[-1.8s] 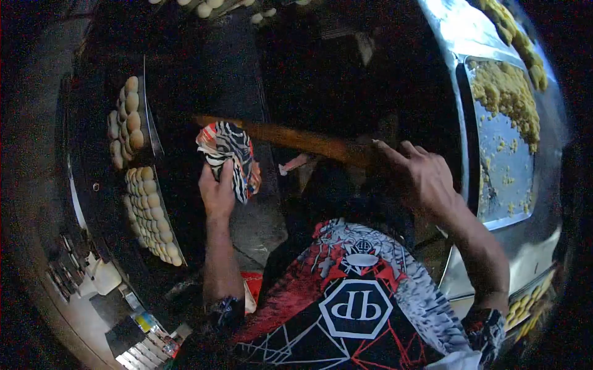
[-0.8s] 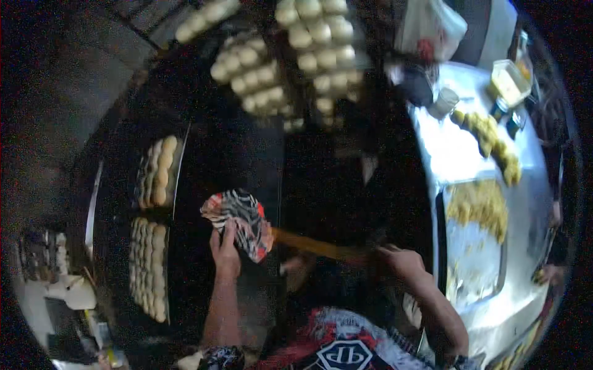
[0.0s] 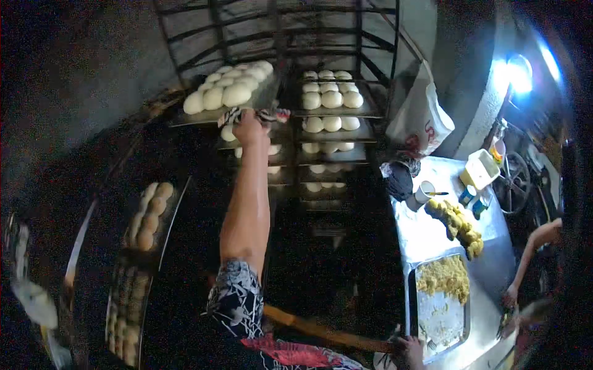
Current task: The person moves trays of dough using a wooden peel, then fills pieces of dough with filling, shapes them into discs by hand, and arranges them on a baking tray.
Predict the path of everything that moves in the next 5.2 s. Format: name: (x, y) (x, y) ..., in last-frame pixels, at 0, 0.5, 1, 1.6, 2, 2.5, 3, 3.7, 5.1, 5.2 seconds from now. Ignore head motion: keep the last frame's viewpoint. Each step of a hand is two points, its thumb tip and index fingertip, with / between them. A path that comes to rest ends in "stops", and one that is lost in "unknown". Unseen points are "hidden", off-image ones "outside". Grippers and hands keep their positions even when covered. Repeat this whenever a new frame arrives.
long wooden peel: (301, 324) (330, 365) outside outside outside outside (309, 364) (137, 223) hidden hidden
zebra-patterned cloth: (254, 117) outside outside outside outside outside outside (184, 226) outside outside
tray of white dough balls: (228, 91) outside outside outside outside hidden hidden hidden hidden hidden
tray of white dough balls: (332, 94) (332, 94) (332, 94) (332, 94) (332, 94) (332, 94) (332, 94) (332, 94) (198, 331) (179, 341)
left hand: (247, 106)/(248, 109) outside outside outside outside outside outside (151, 224)/(163, 205) outside outside
right hand: (391, 351)/(393, 343) outside outside outside outside outside outside/(461, 360) (359, 293)/(363, 275) (244, 331)/(243, 331) (214, 341)/(213, 340)

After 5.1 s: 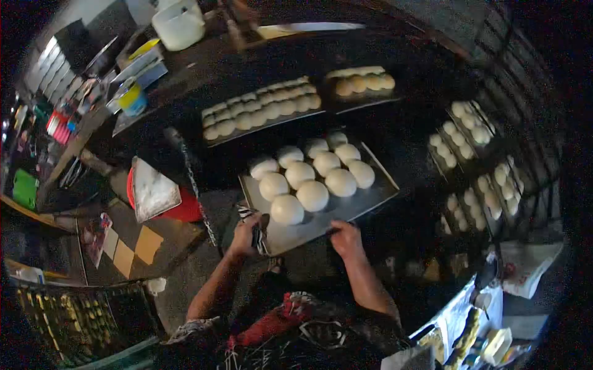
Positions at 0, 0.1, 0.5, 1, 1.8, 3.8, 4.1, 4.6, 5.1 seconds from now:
zebra-patterned cloth: (254, 229) (232, 223) (207, 256) (244, 226) (426, 208) (269, 273) (239, 226) (217, 168) (270, 208)
tray of white dough balls: (313, 183) (286, 171) (260, 150) (268, 135) (268, 135) (268, 135) hidden hidden hidden
tray of white dough balls: (505, 185) (505, 185) (505, 185) (505, 185) (499, 197) (358, 114) hidden hidden hidden
dark metal oven door: (307, 201) (307, 201) (307, 201) (307, 201) (307, 201) (307, 201) (305, 178) (305, 136) (313, 121)
left hand: (258, 215)/(263, 219) (231, 208)/(237, 212) (204, 257)/(207, 261) (244, 231)/(242, 225) (442, 205)/(438, 209) (255, 264)/(258, 259) (214, 226)/(221, 217) (197, 170)/(207, 164) (250, 192)/(259, 192)
right hand: (337, 223)/(335, 222) (308, 203)/(306, 201) (265, 161)/(263, 160) (305, 162)/(303, 158) (481, 227)/(481, 227) (418, 187)/(415, 185) (345, 190)/(341, 185) (307, 130)/(304, 137) (294, 98)/(288, 103)

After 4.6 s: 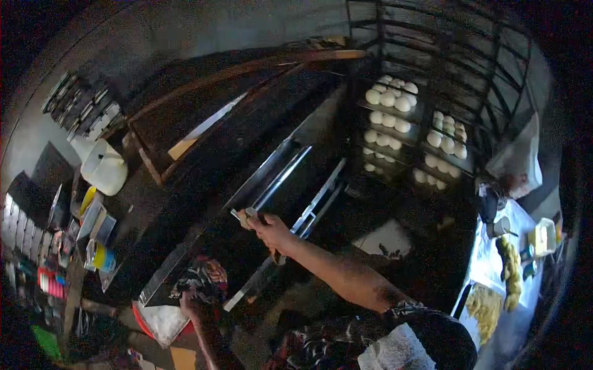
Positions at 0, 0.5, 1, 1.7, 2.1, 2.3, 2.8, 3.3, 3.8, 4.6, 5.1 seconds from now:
zebra-patterned cloth: (202, 279) (268, 285) (404, 248) (479, 226) stops
dark metal oven door: (255, 217) (253, 203) (336, 161) hidden hidden hidden hidden hidden hidden hidden hidden
metal tray of yellow filling: (484, 319) (484, 319) (484, 319) (463, 333) (452, 336) (456, 334) (462, 334) stops
yellow dough piece: hidden hidden hidden (507, 241) (506, 248) (499, 257) (487, 331) (486, 314) (487, 312) (499, 334) (492, 353)
left hand: (186, 290)/(191, 281) (242, 282)/(249, 278) (420, 250)/(419, 241) (505, 253)/(512, 248) (499, 251)/(503, 243) (496, 258)/(495, 252) (478, 328)/(480, 327) (475, 313)/(478, 314) (475, 312)/(478, 312) (492, 330)/(492, 332) (482, 348)/(485, 349)
right hand: (249, 219)/(251, 224) (223, 199)/(222, 204) (424, 310)/(429, 304) (450, 369)/outside outside outside (480, 334)/(481, 331) (497, 326)/(496, 330) (485, 337)/(488, 334) (479, 347)/(485, 345) (483, 356)/(482, 353)

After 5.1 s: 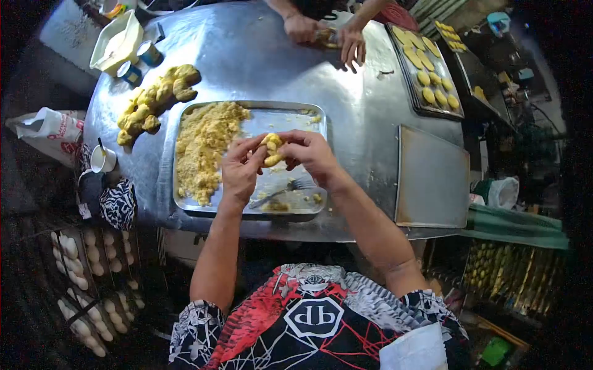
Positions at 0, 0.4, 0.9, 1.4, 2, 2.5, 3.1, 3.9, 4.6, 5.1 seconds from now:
yellow dough piece: (271, 149) (358, 188) (359, 189) (355, 192) (354, 185) (353, 190) (435, 152) stops
yellow dough piece: hidden hidden hidden hidden hidden hidden hidden (150, 121) (243, 185) (228, 196)
left hand: (264, 150)/(265, 136) (355, 182)/(353, 176) (353, 191)/(356, 183) (346, 191)/(353, 174) (344, 197)/(349, 184) (350, 193)/(348, 183) (384, 194)/(390, 182) (155, 122)/(149, 125) (241, 192)/(239, 181) (225, 204)/(224, 193)
right hand: (278, 145)/(274, 140) (365, 193)/(360, 183) (366, 194)/(364, 188) (361, 196)/(357, 189) (362, 197)/(360, 183) (357, 195)/(362, 179) (437, 158)/(441, 150) (336, 165)/(334, 156) (252, 179)/(243, 176) (224, 112)/(224, 105)

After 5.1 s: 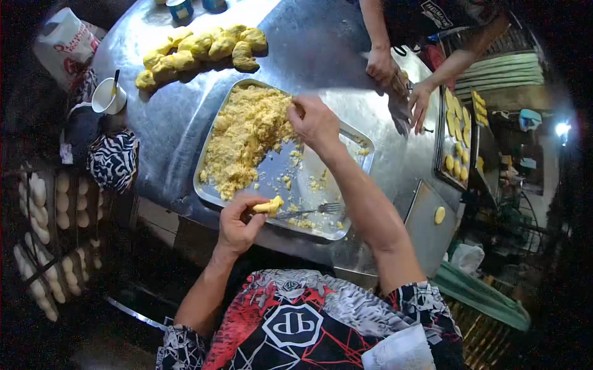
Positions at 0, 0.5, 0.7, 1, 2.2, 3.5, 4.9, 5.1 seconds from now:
yellow dough piece: (268, 206) (269, 199) (289, 180) (315, 171) (377, 243) (380, 240) (437, 209) (437, 207)
left hand: (261, 213)/(265, 201) (266, 205)/(264, 191) (288, 179)/(285, 168) (313, 175)/(313, 163) (378, 247)/(384, 236) (365, 250)/(376, 238) (400, 242)/(408, 227) (340, 208)/(339, 194)
right hand: (292, 107)/(293, 99) (309, 136)/(305, 123) (326, 158)/(312, 151) (321, 178)/(325, 161) (383, 248)/(386, 238) (375, 254)/(386, 241) (430, 217)/(441, 208) (432, 214)/(441, 205)

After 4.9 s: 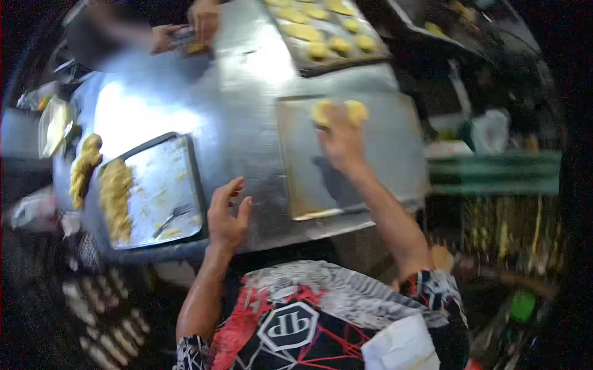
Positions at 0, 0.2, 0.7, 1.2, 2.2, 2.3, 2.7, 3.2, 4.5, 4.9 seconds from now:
yellow dough piece: hidden hidden (90, 159) (90, 177) (119, 220) (120, 227) (123, 238) (119, 205) (237, 207) (251, 212)
left hand: (254, 200)/(246, 179) (149, 214)/(141, 205) (91, 160)/(85, 158) (94, 181)/(88, 181) (119, 222)/(117, 214) (120, 233)/(119, 226) (125, 241)/(120, 231) (111, 208)/(117, 196) (239, 211)/(237, 198) (250, 219)/(247, 201)
right hand: (321, 131)/(330, 108) (321, 126)/(323, 105) (200, 181)/(194, 164) (148, 191)/(145, 180) (115, 183)/(115, 173) (110, 182)/(110, 172) (123, 186)/(117, 177) (124, 201)/(119, 194) (243, 207)/(242, 196) (258, 212)/(257, 201)

